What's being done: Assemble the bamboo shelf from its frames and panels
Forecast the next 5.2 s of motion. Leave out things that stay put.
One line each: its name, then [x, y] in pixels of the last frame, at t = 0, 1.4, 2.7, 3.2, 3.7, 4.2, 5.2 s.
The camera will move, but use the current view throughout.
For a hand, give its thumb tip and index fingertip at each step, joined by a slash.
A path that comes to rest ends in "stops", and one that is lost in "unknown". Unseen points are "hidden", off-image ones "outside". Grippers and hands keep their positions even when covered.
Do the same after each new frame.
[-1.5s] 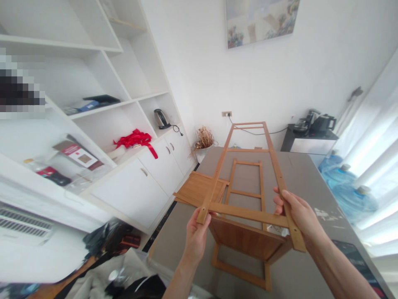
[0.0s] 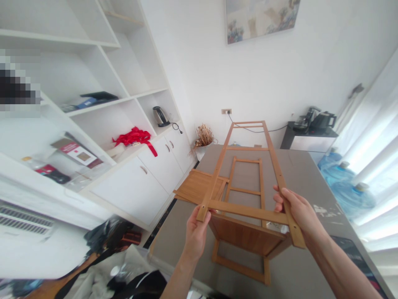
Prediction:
left hand: [210, 214]/[210, 210] [208, 214]/[209, 209] [202, 205]/[211, 207] [205, 205]/[213, 207] [205, 204]/[213, 205] [205, 204]/[212, 207] [208, 193]/[214, 197]
right hand: [279, 188]/[274, 188] [276, 189]/[271, 189] [280, 190]/[274, 191] [282, 190]/[276, 191] [282, 189]/[278, 192] [281, 189]/[280, 197] [277, 187]/[274, 191]

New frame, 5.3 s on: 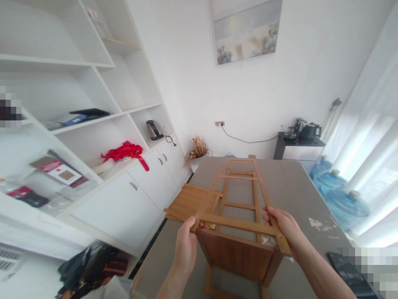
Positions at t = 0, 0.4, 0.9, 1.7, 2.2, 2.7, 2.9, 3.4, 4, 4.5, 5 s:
bamboo ladder side frame: [238, 190] [238, 197] [237, 199] [245, 197] [246, 193] [245, 192] [244, 192] [245, 192] [241, 190] [234, 192] [227, 187]
small metal screw: hidden hidden hidden hidden hidden hidden hidden hidden [279, 204] [199, 203] [190, 213]
left hand: [195, 218]/[200, 222] [192, 215]/[199, 221] [187, 224]/[190, 215] [200, 224]/[201, 214] [201, 221]/[202, 211] [201, 219]/[202, 210] [201, 220]/[201, 210] [201, 219]/[202, 210] [196, 219]/[201, 211] [191, 223]/[197, 210] [188, 226]/[190, 217]
right hand: [266, 208]/[263, 211] [264, 210]/[262, 214] [263, 213]/[260, 214] [283, 228]/[280, 229] unknown

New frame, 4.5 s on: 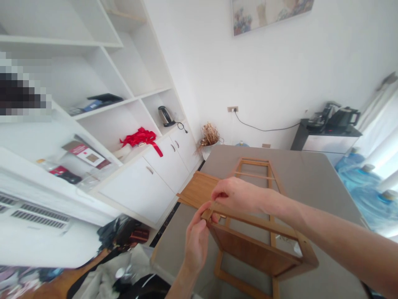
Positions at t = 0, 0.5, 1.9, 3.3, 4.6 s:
bamboo ladder side frame: [254, 189] [245, 183] [242, 189] [245, 213] [251, 216]
slatted bamboo shelf panel: [254, 252] [248, 253] [246, 254] [250, 267] [251, 269]
small metal screw: [213, 200] [203, 209] [205, 208] hidden hidden
left hand: [203, 220]/[210, 206] [200, 222]/[203, 213] [201, 224]/[200, 211] [207, 228]/[209, 223] [196, 220]/[213, 219]
right hand: [220, 202]/[219, 209] [210, 207]/[212, 214] [214, 209]/[201, 205] [200, 222]/[202, 225] [207, 221]/[207, 228]

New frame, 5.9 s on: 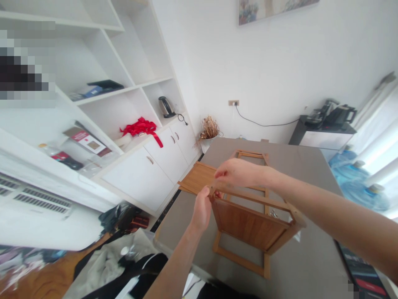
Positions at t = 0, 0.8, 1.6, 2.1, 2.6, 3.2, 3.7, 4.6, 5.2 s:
bamboo ladder side frame: [250, 179] [265, 173] [268, 170] [267, 168] [266, 168] [262, 169] [262, 171] [260, 171] [258, 170]
slatted bamboo shelf panel: [249, 226] [260, 220] [265, 213] [264, 211] [263, 210] [258, 212] [257, 215] [254, 217] [252, 219]
left hand: [208, 188]/[217, 192] [215, 185]/[224, 187] [219, 181]/[227, 183] [219, 181]/[227, 182] [218, 180]/[226, 182] [216, 182]/[224, 184] [215, 185]/[223, 186] [212, 186]/[221, 188] [208, 186]/[219, 189]
right hand: [223, 179]/[218, 178] [291, 216]/[287, 218] unknown

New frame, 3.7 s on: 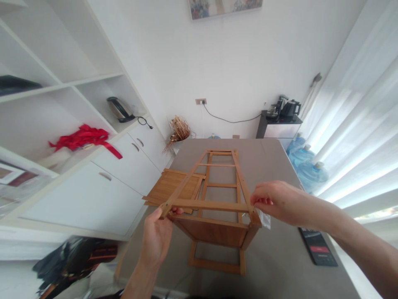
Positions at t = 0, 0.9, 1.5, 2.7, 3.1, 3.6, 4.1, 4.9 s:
bamboo ladder side frame: [218, 179] [212, 181] [209, 181] [211, 190] [210, 190] [210, 189] [208, 192] [207, 192]
slatted bamboo shelf panel: [213, 232] [209, 235] [207, 238] [212, 248] [207, 247] [211, 246] [212, 254] [214, 258]
left hand: [161, 208]/[173, 207] [158, 211]/[170, 210] [152, 212]/[168, 212] [170, 225]/[173, 218] [169, 223]/[170, 215] [172, 222]/[175, 217] [176, 224]/[181, 221] [171, 219]/[176, 213]
right hand: [259, 205]/[261, 214] [249, 210]/[253, 215] [249, 208]/[248, 205] [252, 217]/[248, 213] [250, 217]/[246, 213] [250, 214]/[249, 208] [250, 216]/[249, 209] [251, 207]/[246, 204]

